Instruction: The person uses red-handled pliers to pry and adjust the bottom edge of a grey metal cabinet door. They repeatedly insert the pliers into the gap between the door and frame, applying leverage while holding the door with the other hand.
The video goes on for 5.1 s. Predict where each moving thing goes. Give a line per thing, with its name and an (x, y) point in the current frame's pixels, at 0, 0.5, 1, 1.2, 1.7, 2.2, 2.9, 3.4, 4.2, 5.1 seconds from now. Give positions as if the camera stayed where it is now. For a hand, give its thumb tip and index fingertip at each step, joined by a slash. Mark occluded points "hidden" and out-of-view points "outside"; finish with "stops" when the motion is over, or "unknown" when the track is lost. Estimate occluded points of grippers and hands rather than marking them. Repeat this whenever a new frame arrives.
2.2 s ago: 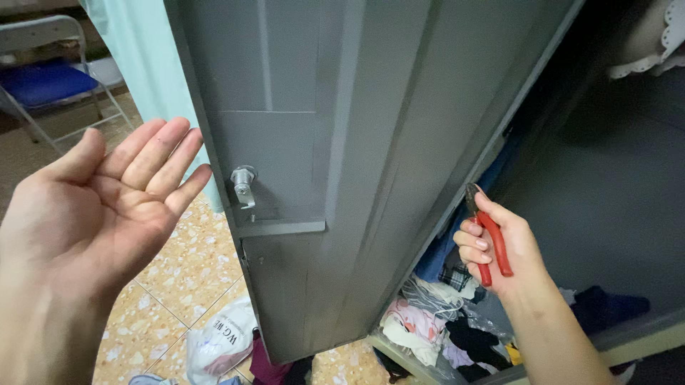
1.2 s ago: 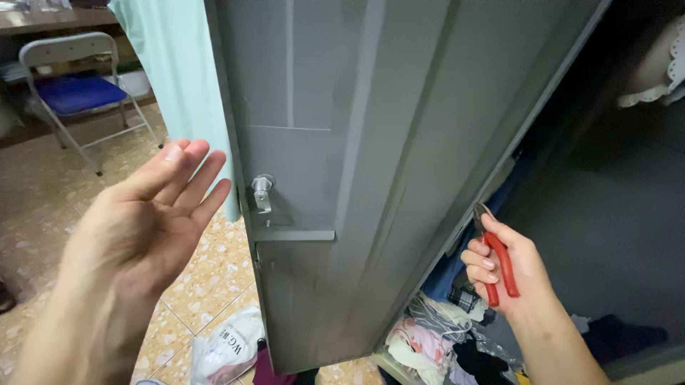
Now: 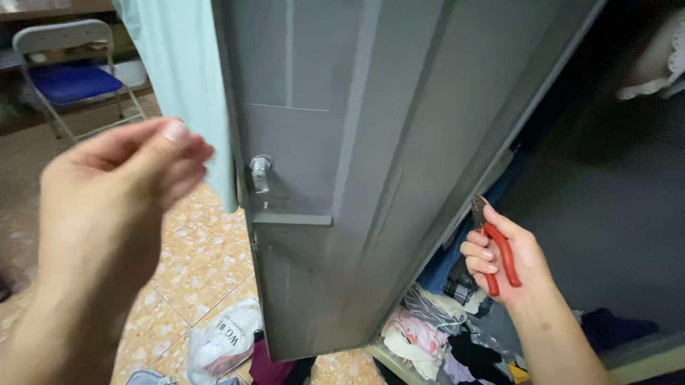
red-handled pliers: (491, 242) (490, 250) (477, 251) (469, 248) (487, 257) (487, 255) (463, 254) (493, 261) (469, 262) (485, 272)
grey metal cabinet door: (359, 169) (371, 175) (371, 179) (373, 182) (359, 177) (365, 177) (373, 190) (370, 173) (370, 187) (366, 182)
left hand: (172, 133)/(180, 129) (212, 84)/(253, 90) (228, 106)/(228, 171) (226, 111)/(228, 180) (246, 94)/(240, 152) (282, 124)/(278, 130) (300, 149)/(292, 141) (290, 155)/(287, 150) (290, 170)/(288, 152) (288, 156)/(291, 149)
right hand: (492, 205)/(486, 235) (487, 212)/(485, 249) (473, 218)/(466, 212) (472, 212)/(467, 219) (488, 220)/(474, 218) (484, 216)/(483, 249) (473, 214)/(467, 231) (491, 218)/(481, 239) (471, 225)/(469, 243) (480, 235)/(478, 257)

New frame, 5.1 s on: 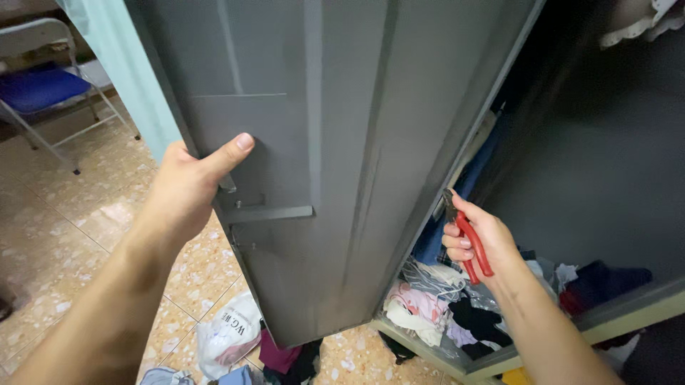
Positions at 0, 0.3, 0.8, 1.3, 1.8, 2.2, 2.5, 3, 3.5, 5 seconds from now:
red-handled pliers: (466, 233) (461, 233) (448, 234) (458, 237) (448, 241) (449, 238) (450, 237) (431, 236) (431, 240) (437, 243)
left hand: (246, 139)/(252, 132) (253, 141)/(256, 129) (257, 142)/(262, 133) (244, 141)/(248, 134) (261, 142)/(257, 127) (257, 145)/(259, 139) (232, 168)/(232, 199) (211, 163)/(235, 167) (236, 173)/(238, 205) (186, 149)/(221, 142)
right hand: (458, 198)/(458, 219) (453, 198)/(451, 206) (448, 198)/(450, 186) (449, 204)/(442, 190) (442, 207)/(440, 198) (442, 207)/(439, 194) (442, 206)/(438, 193) (429, 200)/(434, 192) (430, 204)/(438, 196) (429, 207)/(428, 196)

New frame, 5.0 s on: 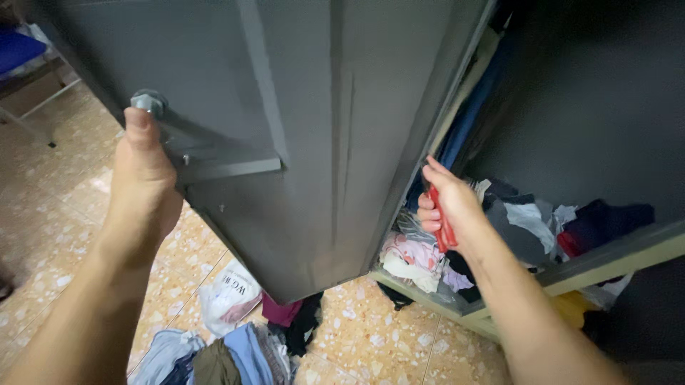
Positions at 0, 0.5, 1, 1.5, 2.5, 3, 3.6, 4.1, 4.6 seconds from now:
red-handled pliers: (438, 205) (425, 201) (448, 207) (445, 212) (429, 208) (430, 208) (422, 209) (429, 215) (412, 210)
grey metal cabinet door: (300, 112) (309, 111) (301, 96) (300, 100) (302, 103) (291, 101) (298, 105) stops
left hand: (128, 123)/(182, 110) (174, 135)/(193, 168) (183, 163)/(201, 182) (185, 156)/(200, 172) (206, 155)/(210, 170) (193, 150)/(198, 187) (203, 150)/(203, 171) (197, 140)/(199, 131) (197, 146)/(198, 154)
right hand: (429, 168)/(427, 154) (426, 163)/(435, 157) (436, 172)/(434, 156) (433, 176)/(428, 163) (423, 172)/(428, 160) (421, 173)/(416, 159) (418, 167)/(422, 161) (420, 179)/(415, 166) (414, 171)/(423, 161)

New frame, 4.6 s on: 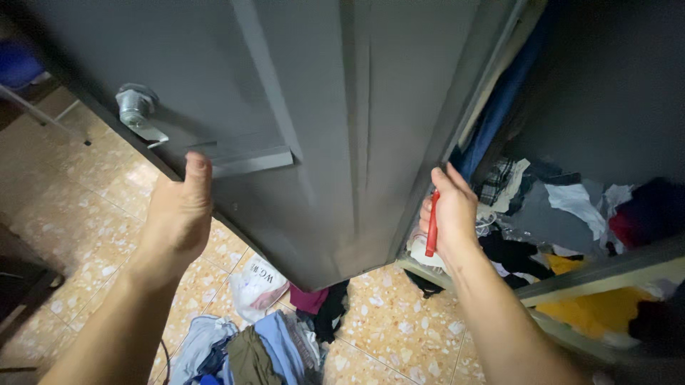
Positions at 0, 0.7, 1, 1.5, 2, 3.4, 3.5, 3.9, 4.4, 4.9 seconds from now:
red-handled pliers: (433, 212) (443, 217) (433, 219) (445, 223) (443, 224) (435, 224) (448, 223) (447, 223) (423, 219) (439, 228)
grey metal cabinet door: (305, 105) (292, 106) (294, 103) (290, 98) (285, 101) (300, 137) (308, 146) (310, 148) (306, 147) (301, 157)
left hand: (198, 159)/(203, 164) (182, 152)/(188, 138) (177, 149)/(203, 149) (176, 144)/(200, 156) (154, 148)/(181, 133) (236, 195)/(232, 187) (239, 194)/(239, 188) (244, 195)/(241, 197) (242, 205)/(237, 203) (241, 207)/(232, 197)
right hand: (435, 170)/(444, 157) (434, 182)/(432, 165) (425, 180)/(432, 167) (433, 190)/(431, 171) (431, 190)/(424, 173) (423, 191)/(428, 178) (431, 192)/(429, 176) (431, 193)/(427, 177) (419, 180)/(429, 168) (423, 198)/(420, 180)

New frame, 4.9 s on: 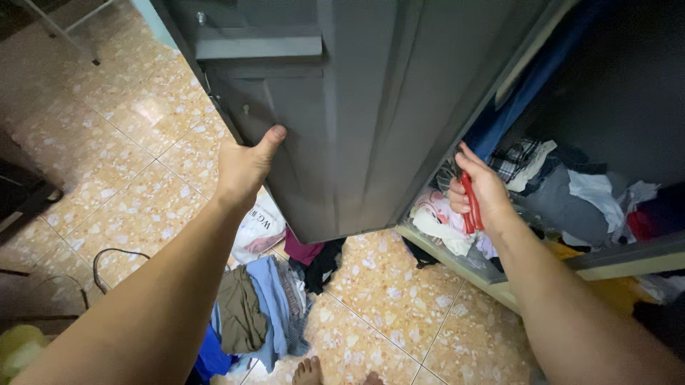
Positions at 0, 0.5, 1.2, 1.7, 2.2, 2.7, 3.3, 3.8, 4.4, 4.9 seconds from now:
red-handled pliers: (468, 190) (461, 189) (462, 186) (466, 183) (458, 179) (459, 190) (466, 186) (444, 182) (454, 189) (440, 183)
grey metal cabinet door: (348, 91) (342, 92) (346, 114) (347, 119) (344, 118) (343, 118) (341, 123) (338, 132) (346, 137) (349, 157)
left hand: (282, 130)/(272, 122) (275, 129)/(267, 121) (260, 126)/(263, 127) (279, 131)/(272, 128) (281, 138)/(273, 141) (277, 135)/(269, 134) (276, 134)/(269, 137) (276, 135)/(268, 131) (278, 129)/(273, 131) (282, 127)/(276, 130)
right hand: (458, 157)/(456, 141) (455, 155)/(453, 142) (454, 151)/(455, 135) (456, 148)/(450, 130) (455, 142)/(460, 133) (452, 156)/(455, 140) (455, 154)/(452, 133) (444, 146)/(454, 133) (449, 153)/(445, 149) (445, 148)/(454, 137)

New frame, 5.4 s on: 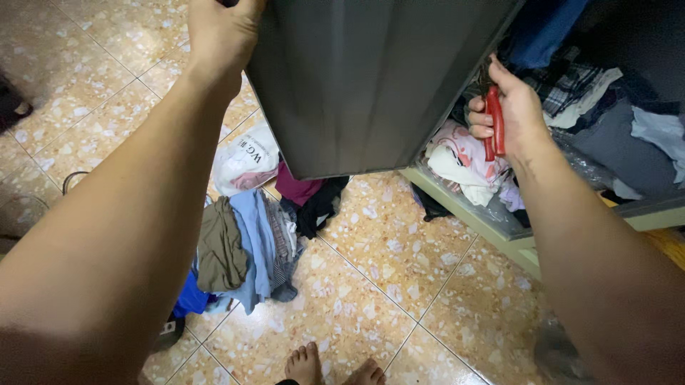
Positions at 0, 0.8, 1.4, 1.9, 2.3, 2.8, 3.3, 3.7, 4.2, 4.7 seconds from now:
red-handled pliers: (492, 110) (498, 111) (487, 105) (504, 113) (512, 109) (495, 101) (501, 105) (496, 104) (493, 109) (499, 98)
grey metal cabinet door: (364, 70) (368, 70) (366, 68) (363, 51) (363, 55) outside outside outside outside outside
left hand: outside (273, 14)/(264, 8) (292, 57)/(283, 53) (302, 79)/(295, 76) (303, 81)/(294, 82) (309, 88)/(296, 97) (303, 80)/(287, 94) (301, 78)/(293, 97) (299, 88)/(287, 109) (297, 69)/(278, 91)
right hand: (494, 66)/(484, 56) (499, 66)/(499, 50) (501, 54)/(503, 54) (503, 71)/(507, 52) (516, 56)/(512, 44) (507, 51)/(509, 45) (503, 58)/(498, 44) (499, 58)/(493, 49) (497, 54)/(492, 75) (499, 49)/(496, 81)

